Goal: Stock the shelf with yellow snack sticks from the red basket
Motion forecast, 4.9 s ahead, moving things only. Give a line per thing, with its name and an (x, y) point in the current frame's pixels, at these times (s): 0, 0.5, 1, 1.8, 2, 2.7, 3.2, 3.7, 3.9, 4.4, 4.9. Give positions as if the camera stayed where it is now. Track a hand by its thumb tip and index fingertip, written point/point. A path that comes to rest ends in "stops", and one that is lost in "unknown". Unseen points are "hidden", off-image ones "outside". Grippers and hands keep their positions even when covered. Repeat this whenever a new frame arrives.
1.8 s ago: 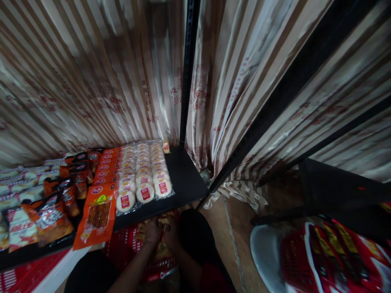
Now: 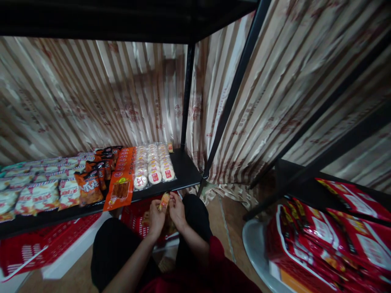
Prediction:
yellow snack stick packet: (165, 201) (168, 199) (168, 192) (174, 170) (177, 162) (181, 154) (179, 151) (176, 149) stops
left hand: (163, 205)/(161, 204) (165, 205)/(164, 204) (165, 198)/(164, 198) (174, 173)/(172, 172) (176, 164)/(176, 163) (179, 155)/(180, 155) (175, 155)/(176, 151) stops
right hand: (172, 201)/(169, 194) (174, 200)/(171, 193) (173, 192)/(171, 188) (179, 174)/(177, 170) (181, 166)/(180, 164) unknown

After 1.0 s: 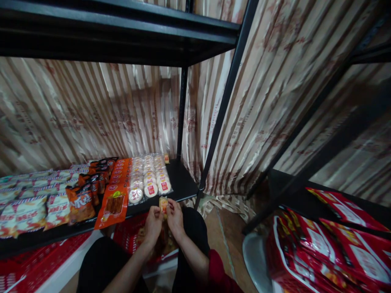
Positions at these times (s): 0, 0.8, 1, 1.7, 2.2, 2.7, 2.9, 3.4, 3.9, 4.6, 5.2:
yellow snack stick packet: (164, 205) (171, 182) (173, 174) (177, 165) (176, 162) (173, 160) stops
left hand: (161, 213)/(160, 212) (170, 185)/(169, 184) (173, 176)/(172, 175) (175, 166)/(176, 166) (172, 166)/(172, 162) stops
right hand: (169, 206)/(167, 201) (175, 186)/(173, 182) (177, 178)/(176, 175) unknown

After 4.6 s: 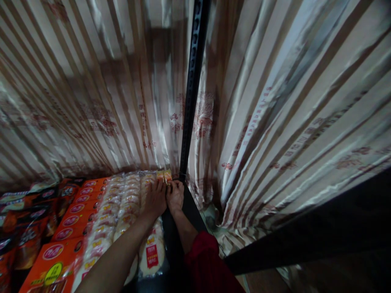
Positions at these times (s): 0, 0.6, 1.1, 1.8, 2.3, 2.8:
left hand: (164, 194)/(166, 184) (167, 193)/(168, 186) (169, 194)/(172, 186) (161, 245)/(169, 223) outside outside
right hand: (171, 187)/(168, 183) (173, 188)/(168, 182) (173, 187)/(168, 184) (171, 224)/(162, 214) outside outside

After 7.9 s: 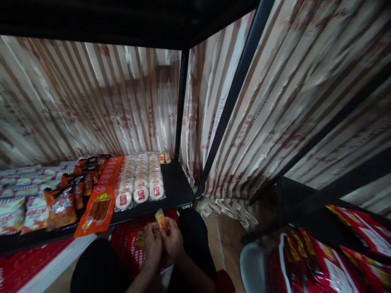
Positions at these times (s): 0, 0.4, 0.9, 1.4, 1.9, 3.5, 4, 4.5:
yellow snack stick packet: (161, 219) (168, 211) (173, 198) (174, 188) (173, 181) hidden hidden hidden
left hand: (156, 227)/(159, 228) (162, 220)/(165, 216) (168, 209)/(170, 201) (171, 195)/(170, 190) (171, 185)/(172, 183) unknown
right hand: (163, 229)/(162, 220) (169, 219)/(168, 211) (174, 206)/(174, 199) (174, 195)/(176, 191) (175, 188)/(175, 185) unknown

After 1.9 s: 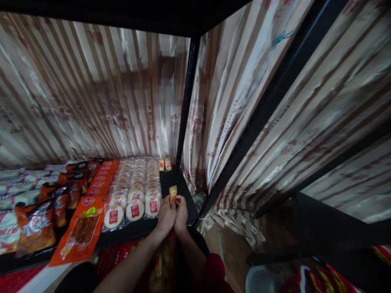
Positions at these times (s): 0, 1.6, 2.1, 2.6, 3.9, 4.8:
yellow snack stick packet: (173, 195) hidden hidden hidden (163, 169) (163, 169)

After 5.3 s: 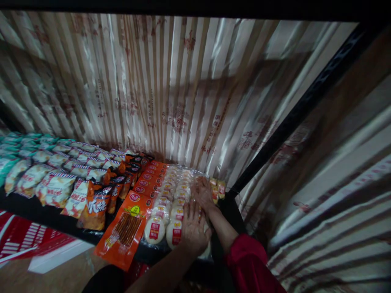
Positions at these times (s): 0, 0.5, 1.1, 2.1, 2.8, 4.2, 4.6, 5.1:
left hand: (210, 227)/(206, 210) (194, 217)/(194, 201) (141, 187)/(142, 178) (136, 188)/(142, 185) (140, 187)/(145, 180) (188, 228)/(187, 214) stops
right hand: (193, 186)/(197, 179) (185, 177)/(184, 171) (142, 164)/(145, 163) (133, 162)/(139, 159) (146, 163)/(147, 160) (172, 186)/(177, 178) stops

